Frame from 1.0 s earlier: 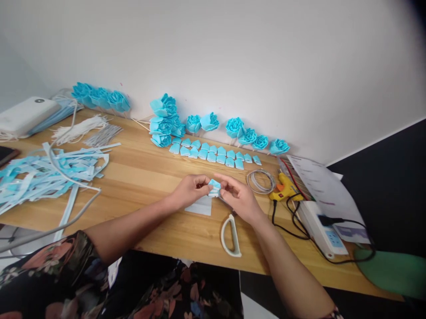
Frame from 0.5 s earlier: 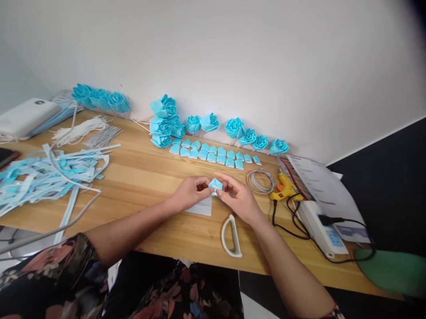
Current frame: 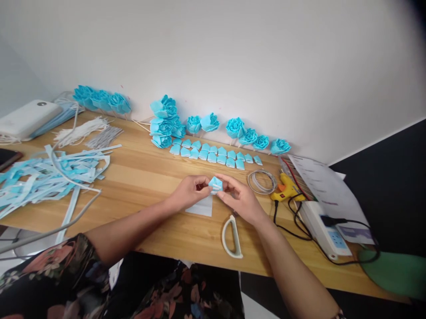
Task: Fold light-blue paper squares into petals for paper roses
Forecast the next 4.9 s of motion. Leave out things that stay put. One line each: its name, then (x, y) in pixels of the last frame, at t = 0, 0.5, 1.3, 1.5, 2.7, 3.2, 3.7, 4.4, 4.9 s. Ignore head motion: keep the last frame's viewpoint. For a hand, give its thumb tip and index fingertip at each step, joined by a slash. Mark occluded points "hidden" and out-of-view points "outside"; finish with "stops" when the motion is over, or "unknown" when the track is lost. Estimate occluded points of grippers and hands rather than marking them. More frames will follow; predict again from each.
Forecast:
right hand: (219, 192)/(214, 175) (219, 193)/(214, 176) (219, 193)/(214, 175) (218, 194)/(213, 175) (226, 186)/(220, 170) (221, 190)/(216, 174) stops

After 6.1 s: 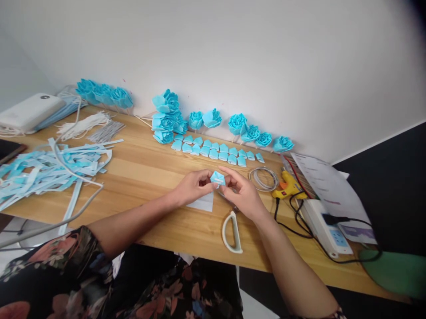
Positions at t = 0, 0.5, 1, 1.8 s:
folded light-blue paper petal: (218, 179) (221, 176) (264, 153) hidden
right hand: (221, 188)/(217, 168) (225, 184)/(222, 165) (268, 157)/(269, 156) (257, 161)/(253, 161)

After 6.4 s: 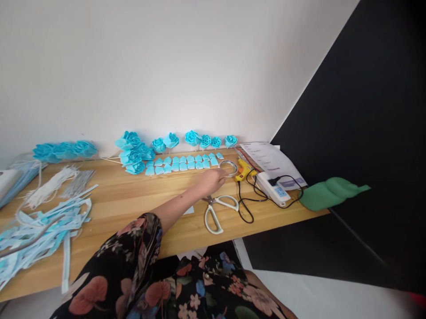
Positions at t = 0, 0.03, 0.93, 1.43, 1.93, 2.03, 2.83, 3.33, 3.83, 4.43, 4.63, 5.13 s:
white-handled scissors: (211, 203) (211, 203) (211, 203) (211, 203) (211, 203) (211, 203) (209, 201) (205, 206) (198, 205) (196, 200) (199, 201) (202, 201)
thin white tape roll: (228, 168) (227, 168) (222, 158) (205, 167) (185, 166) (185, 168) (181, 167) (181, 168) (186, 174) (195, 183) (197, 185) (202, 184)
left hand: (226, 177)/(230, 178) (226, 176)/(229, 177) (218, 163)/(221, 167) (196, 168)/(197, 178) (182, 171)/(188, 174) (181, 172)/(187, 176) (173, 169)/(183, 178) (172, 170)/(185, 178) (175, 176)/(192, 183) (186, 195)/(199, 195) stops

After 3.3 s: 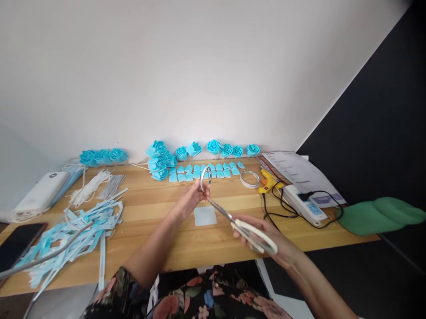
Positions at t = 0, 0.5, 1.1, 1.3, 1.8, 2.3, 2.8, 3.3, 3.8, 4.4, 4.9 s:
white-handled scissors: (232, 220) (227, 218) (224, 213) (227, 214) (231, 215) (227, 216) (233, 221) (227, 218) (226, 213) (232, 214) (222, 233)
thin white tape roll: (206, 178) (212, 185) (222, 195) (225, 197) (230, 197) (228, 194) (220, 188) (219, 191) (225, 196) stops
left hand: (199, 180)/(210, 188) (203, 186)/(218, 194) (215, 207)/(226, 207) (217, 208)/(226, 210) (215, 205)/(227, 208) (219, 203)/(223, 208) (208, 189)/(207, 200) (205, 188)/(213, 204) (214, 198)/(220, 209) (213, 194)/(223, 206) (217, 199)/(218, 206)
right hand: (248, 230)/(234, 213) (257, 240)/(226, 221) (245, 228)/(223, 218) (242, 224)/(224, 218) (241, 223)/(227, 218) (236, 229)/(223, 223) (251, 238)/(228, 224) (241, 231)/(225, 225) (238, 223)/(222, 218) (240, 219)/(226, 218) (223, 244)/(218, 234)

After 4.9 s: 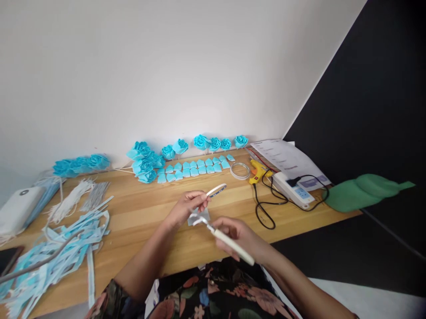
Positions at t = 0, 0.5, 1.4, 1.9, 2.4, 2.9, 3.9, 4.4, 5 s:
white-handled scissors: (214, 230) (223, 221) (219, 212) (221, 212) (227, 212) (249, 226) (277, 205) (230, 204) (219, 200)
thin white tape roll: (215, 191) (210, 189) (218, 196) (217, 194) (220, 193) (227, 188) (243, 171) stops
left hand: (207, 196)/(209, 203) (199, 187)/(205, 202) (206, 202)/(212, 213) (208, 205)/(211, 213) (207, 204)/(211, 209) (227, 196)/(224, 201) (244, 179)/(247, 172) unknown
right hand: (215, 243)/(210, 232) (236, 235)/(221, 226) (232, 223)/(215, 217) (230, 217)/(215, 216) (235, 217)/(223, 218) (266, 249)/(241, 228) (295, 217)/(278, 214) (242, 207)/(236, 207) (232, 203)/(227, 202)

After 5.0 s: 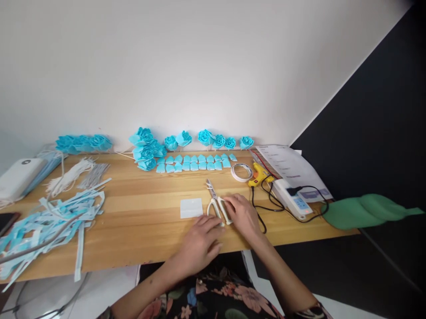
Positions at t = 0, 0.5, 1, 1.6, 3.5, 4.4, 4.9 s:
flat pale-blue paper square: (191, 208) (191, 208) (191, 208) (191, 208) (188, 200) (217, 236) (214, 238)
left hand: (221, 241)/(231, 232) (216, 239)/(222, 239) (213, 237)/(216, 241) (222, 289)/(236, 294) (185, 202)/(190, 205) (159, 182)/(165, 178) (158, 178)/(162, 175)
right hand: (228, 203)/(223, 201) (229, 201)/(222, 201) (228, 200)/(223, 199) (207, 209)/(203, 207) (212, 215)/(195, 190) (225, 232)/(220, 221) (223, 232)/(217, 224)

